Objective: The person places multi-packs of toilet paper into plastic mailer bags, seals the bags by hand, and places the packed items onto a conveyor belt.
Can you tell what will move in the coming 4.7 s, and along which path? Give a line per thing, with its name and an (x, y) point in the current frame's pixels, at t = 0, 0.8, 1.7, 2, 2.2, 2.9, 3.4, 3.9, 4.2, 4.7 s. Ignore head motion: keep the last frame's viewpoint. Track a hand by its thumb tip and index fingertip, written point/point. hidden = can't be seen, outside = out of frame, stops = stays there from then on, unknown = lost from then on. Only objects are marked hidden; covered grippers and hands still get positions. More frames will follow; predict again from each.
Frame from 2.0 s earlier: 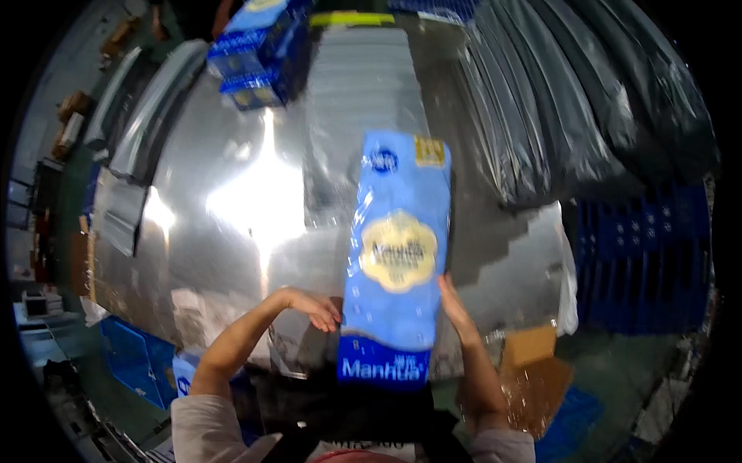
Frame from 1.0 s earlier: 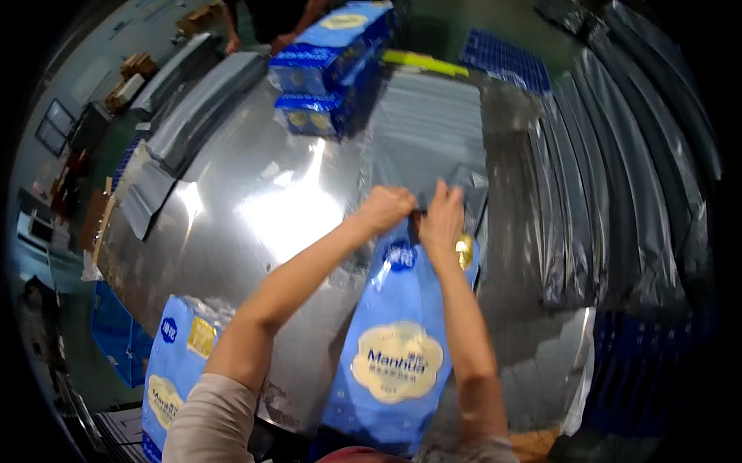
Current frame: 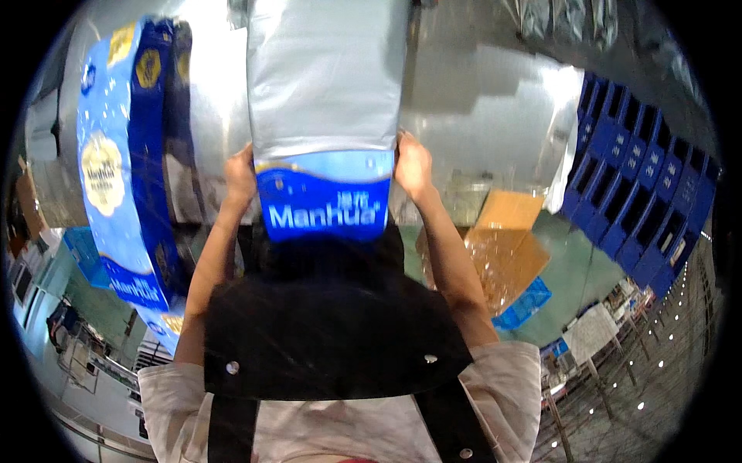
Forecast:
gray plastic mailer bag: (328, 72) (317, 128) (326, 127) (320, 119) (320, 119) (337, 56) outside hidden hidden hidden
left hand: (255, 150)/(257, 138) (261, 191)/(254, 192) (254, 167)/(253, 164) (223, 182)/(211, 167) (222, 159)/(240, 135) (260, 86)/(262, 75) outside unknown
right hand: (397, 144)/(395, 135) (304, 171)/(307, 151) (370, 212)/(368, 206) (460, 252)/(458, 238) (422, 166)/(412, 148) (396, 64)/(391, 64) (582, 109)/outside unknown

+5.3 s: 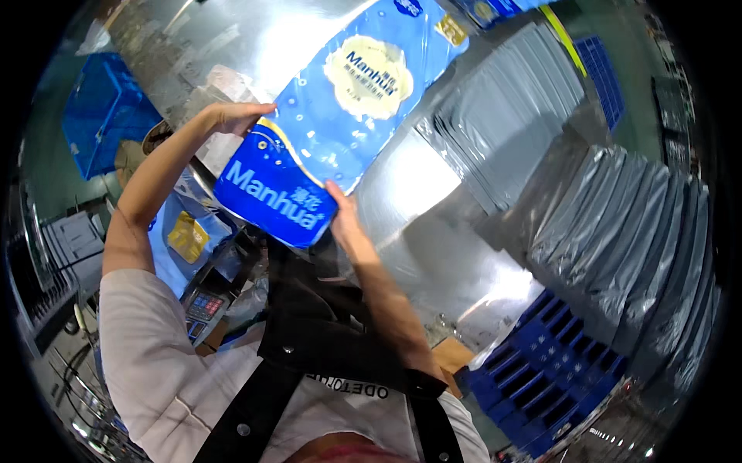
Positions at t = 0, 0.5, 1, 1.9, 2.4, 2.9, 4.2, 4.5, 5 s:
blue Manhua toilet paper pack: (345, 110) (462, 174) (445, 220) (399, 224) (399, 224) hidden hidden hidden hidden
gray plastic mailer bag: (504, 122) (504, 122) (504, 122) hidden hidden (396, 245) (405, 253) (401, 257) (397, 258)
left hand: (277, 103)/(280, 115) (405, 176)/(408, 175) (429, 152)/(429, 147) (489, 109)/(493, 106) (447, 121)/(445, 114) (330, 275)/(334, 265) (350, 235)/(339, 231) (337, 235)/(331, 235) (345, 234)/(337, 230)
right hand: (328, 183)/(330, 171) (463, 285)/(489, 244) (500, 236)/(511, 237) (537, 148)/(550, 145) (499, 196)/(500, 198) (370, 311)/(375, 301) (370, 290)/(372, 286) (381, 308)/(387, 303) (367, 276)/(370, 274)

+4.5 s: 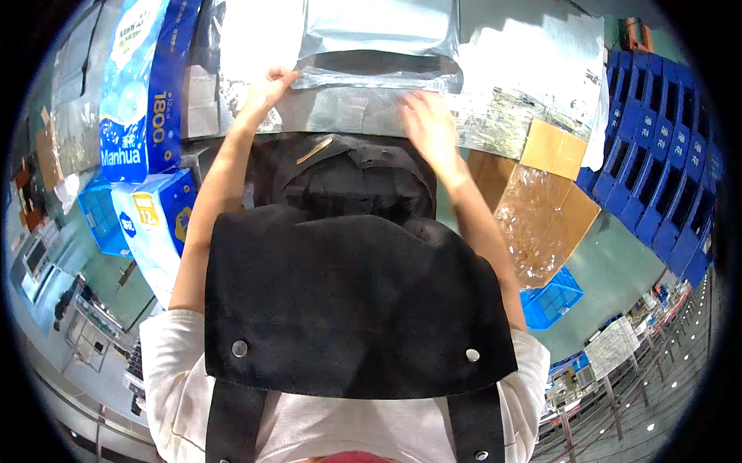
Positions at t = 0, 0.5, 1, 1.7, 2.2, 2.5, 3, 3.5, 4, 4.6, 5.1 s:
gray plastic mailer bag: (380, 37) (383, 46) (376, 37) outside outside hidden hidden hidden hidden hidden hidden
blue Manhua toilet paper pack: (145, 79) (145, 79) (145, 79) (145, 79) (145, 79) (145, 79) (145, 79) (145, 79) outside outside outside
left hand: (299, 73)/(296, 80) (304, 65)/(298, 69) (255, 62)/(246, 50) (278, 17)/(288, 12) outside unknown
right hand: (410, 110)/(410, 99) (368, 88)/(370, 84) (500, 184)/(498, 172) (479, 26)/(479, 19) outside unknown

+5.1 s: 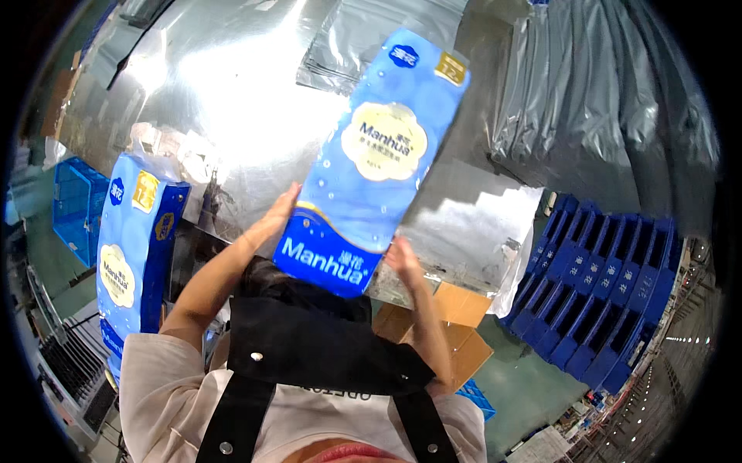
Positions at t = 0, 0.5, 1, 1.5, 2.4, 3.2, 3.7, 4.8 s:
blue Manhua toilet paper pack: (373, 162) (382, 170) (352, 157) (352, 157) hidden hidden hidden hidden
gray plastic mailer bag: (359, 41) (379, 45) (401, 7) (384, 23) (356, 126) (327, 179) (328, 185) (330, 156)
left hand: (296, 174)/(307, 173) (352, 67)/(353, 64) (369, 29)/(373, 26) (319, 80)/(316, 79) (267, 223)/(262, 237) (260, 223)/(251, 225) (234, 250)/(238, 253) (280, 147)/(283, 140)
right hand: (400, 230)/(394, 223) (443, 55)/(450, 66) (417, 41)/(431, 26) (421, 109)/(423, 115) (377, 242)/(382, 253) (299, 250)/(300, 243) (413, 367)/(412, 357) (391, 171)/(390, 171)

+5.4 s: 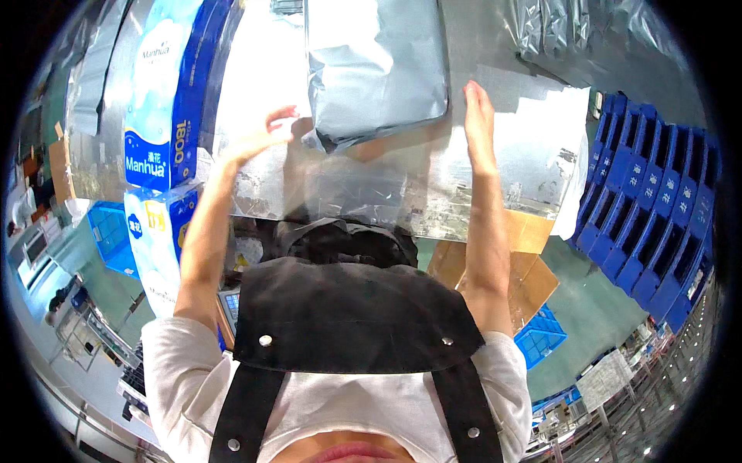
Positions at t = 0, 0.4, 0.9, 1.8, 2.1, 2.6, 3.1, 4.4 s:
gray plastic mailer bag: (377, 67) (366, 77) (368, 93) (485, 22) (495, 8) outside outside outside
blue Manhua toilet paper pack: (156, 241) (156, 241) (156, 241) (156, 241) (156, 241) (156, 241) (156, 241) (181, 239)
left hand: (294, 127)/(297, 107) (313, 138)/(307, 143) (322, 107)/(317, 111) (449, 70)/(422, 36) (461, 102)/(460, 45) (466, 41)/outside (477, 10)/outside (163, 226)/(165, 215)
right hand: (470, 86)/(472, 83) (393, 60)/(439, 34) (395, 72)/(436, 50) (524, 100)/(524, 92) (531, 97)/(531, 93) (526, 73)/(522, 76) (527, 45)/(526, 49) (208, 256)/(217, 234)

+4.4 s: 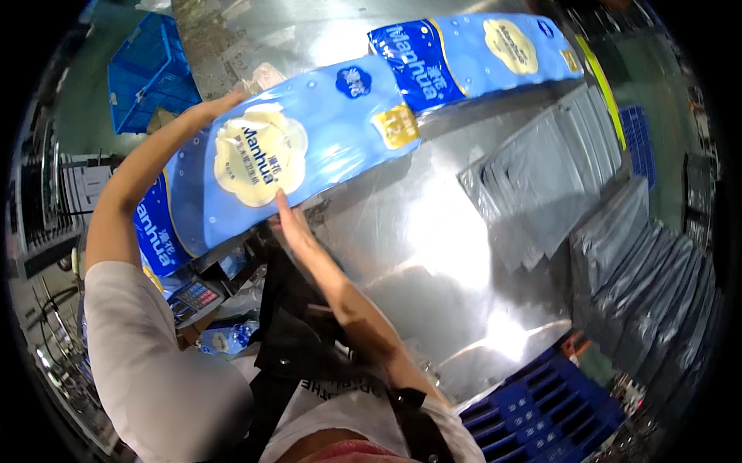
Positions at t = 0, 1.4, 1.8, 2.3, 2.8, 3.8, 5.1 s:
blue Manhua toilet paper pack: (272, 156) (467, 268) (476, 252) (476, 252) hidden hidden hidden
gray plastic mailer bag: (533, 191) (540, 153) (559, 153) (541, 165) (413, 235) (444, 237) (390, 284)
left hand: (259, 116)/(267, 110) (499, 156)/(505, 155) (540, 145)/(540, 142) (483, 152)/(484, 149) (273, 291)/(277, 286) (301, 271)/(297, 271) (285, 272)/(288, 269)
right hand: (279, 203)/(292, 189) (542, 197)/(544, 204) (547, 180)/(557, 185) (533, 238)/(532, 235) (360, 330)/(364, 328) (342, 287)/(347, 290) (285, 285)/(289, 282)

